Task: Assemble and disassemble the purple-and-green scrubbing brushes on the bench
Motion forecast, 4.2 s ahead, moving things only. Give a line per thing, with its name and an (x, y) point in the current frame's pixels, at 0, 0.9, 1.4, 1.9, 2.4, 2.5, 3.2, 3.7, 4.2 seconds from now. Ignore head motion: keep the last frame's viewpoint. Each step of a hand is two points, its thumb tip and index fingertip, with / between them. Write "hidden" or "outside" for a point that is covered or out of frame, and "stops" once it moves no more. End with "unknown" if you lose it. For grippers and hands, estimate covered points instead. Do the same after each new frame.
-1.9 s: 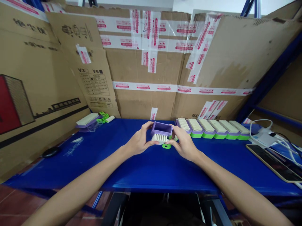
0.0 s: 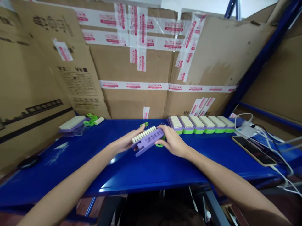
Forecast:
purple brush body with white bristles: (147, 140) (155, 132) (140, 115) (126, 117) (127, 122) (127, 124) (131, 126) (115, 125) (104, 124)
left hand: (147, 125)/(149, 139) (141, 130)/(150, 124) (133, 120)/(133, 119) (122, 118)/(122, 118) (118, 124)/(116, 121) (116, 127)/(116, 124) (130, 125)/(129, 124) (114, 123)/(114, 121) (105, 124)/(104, 121)
right hand: (155, 141)/(156, 129) (161, 128)/(163, 128) (166, 124)/(162, 123) (165, 127)/(163, 125) (163, 130)/(161, 129) (163, 130)/(161, 130) (161, 134)/(160, 136) (160, 136)/(159, 138) (159, 137)/(158, 138)

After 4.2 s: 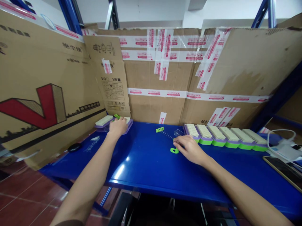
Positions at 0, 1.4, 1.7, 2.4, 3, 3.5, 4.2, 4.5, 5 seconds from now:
green plastic brush bracket: (175, 150) (175, 150) (175, 150) (172, 147) (171, 143) (157, 124) (133, 122) (134, 121) (135, 120)
left hand: (127, 124)/(126, 121) (158, 134)/(163, 129) (162, 137)/(166, 135) (167, 145)/(166, 147) (167, 142)/(166, 141) (155, 129)/(156, 129) (131, 123)/(131, 126) (131, 123)/(131, 124) (131, 122)/(131, 123)

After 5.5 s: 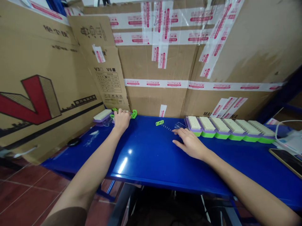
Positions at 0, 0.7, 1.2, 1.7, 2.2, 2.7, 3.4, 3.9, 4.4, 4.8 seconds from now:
clear plastic cover: (179, 126) (180, 127) (180, 125) (169, 133) (139, 114) hidden hidden (126, 123) stops
spring with green end plate: (160, 124) (160, 124) (160, 124) (160, 124) (160, 124) (160, 124) (160, 124) (160, 124) (159, 124) (149, 122)
left hand: (130, 116)/(129, 116) (138, 113)/(137, 112) (157, 124)/(158, 124) (164, 132)/(166, 133) (137, 117)/(136, 118) (129, 121)/(127, 120) (133, 114)/(131, 115) (159, 131)/(162, 127) (157, 128)/(160, 126) (147, 123)/(150, 122)
right hand: (174, 140)/(171, 132) (188, 129)/(184, 129) (186, 129)/(183, 131) (179, 137)/(172, 138) (176, 134)/(173, 130) (176, 136)/(174, 135) (182, 130)/(180, 130) (184, 136)/(183, 132) stops

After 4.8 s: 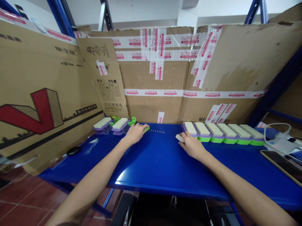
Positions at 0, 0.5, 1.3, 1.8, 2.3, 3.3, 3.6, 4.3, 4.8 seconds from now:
spring with green end plate: (147, 129) (154, 130) (155, 127) (133, 116) stops
left hand: (146, 129)/(148, 128) (152, 130)/(154, 131) (147, 132)/(147, 131) (130, 122)/(128, 120) (129, 122)/(128, 121) (131, 122)/(129, 119) (130, 122)/(129, 121) stops

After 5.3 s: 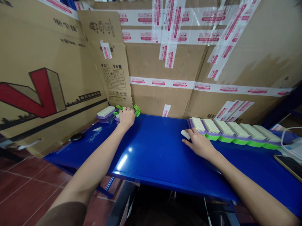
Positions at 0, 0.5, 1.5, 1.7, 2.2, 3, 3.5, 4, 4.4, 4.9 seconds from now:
small white block: (185, 134) (185, 134) (185, 134) (185, 134) (181, 135) (177, 141) (145, 112) (143, 114) (143, 114) (142, 113)
left hand: (135, 113)/(133, 113) (135, 113)/(135, 113) (136, 114)/(137, 112) (136, 115)/(138, 114) (160, 126)/(163, 123) (171, 143)/(172, 140) (145, 116)/(143, 115) (142, 117)/(143, 115) (140, 118)/(143, 118) (141, 119)/(143, 117)
right hand: (184, 139)/(185, 134) (184, 139)/(185, 134) (184, 139)/(185, 134) (184, 139)/(185, 134) (182, 136)/(178, 133) (178, 144)/(176, 140) (178, 143)/(176, 136) (178, 144)/(176, 138) (179, 144)/(175, 134) (179, 145)/(175, 135)

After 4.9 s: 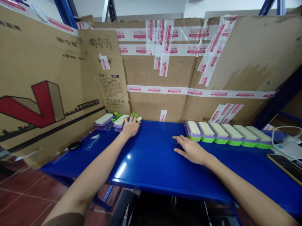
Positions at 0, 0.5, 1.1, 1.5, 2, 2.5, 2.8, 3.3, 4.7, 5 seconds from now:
assembled purple-and-green scrubbing brush: (193, 131) (193, 131) (192, 128) (191, 128) (184, 131) (168, 143) (166, 142) (167, 141) stops
left hand: (139, 125)/(141, 123) (140, 124)/(142, 123) (140, 125)/(143, 122) (141, 125)/(144, 121) (159, 134)/(162, 129) (167, 142)/(166, 138) (167, 146)/(171, 134) (167, 149)/(168, 133) (167, 146)/(169, 131) (167, 151)/(170, 132)
right hand: (176, 148)/(172, 139) (176, 148)/(173, 140) (187, 133)/(189, 127) (186, 135)/(189, 125) (181, 138)/(181, 130) (175, 142)/(170, 139) (174, 143)/(168, 140) (172, 149)/(171, 136) (172, 140)/(176, 138) (173, 144)/(179, 144)

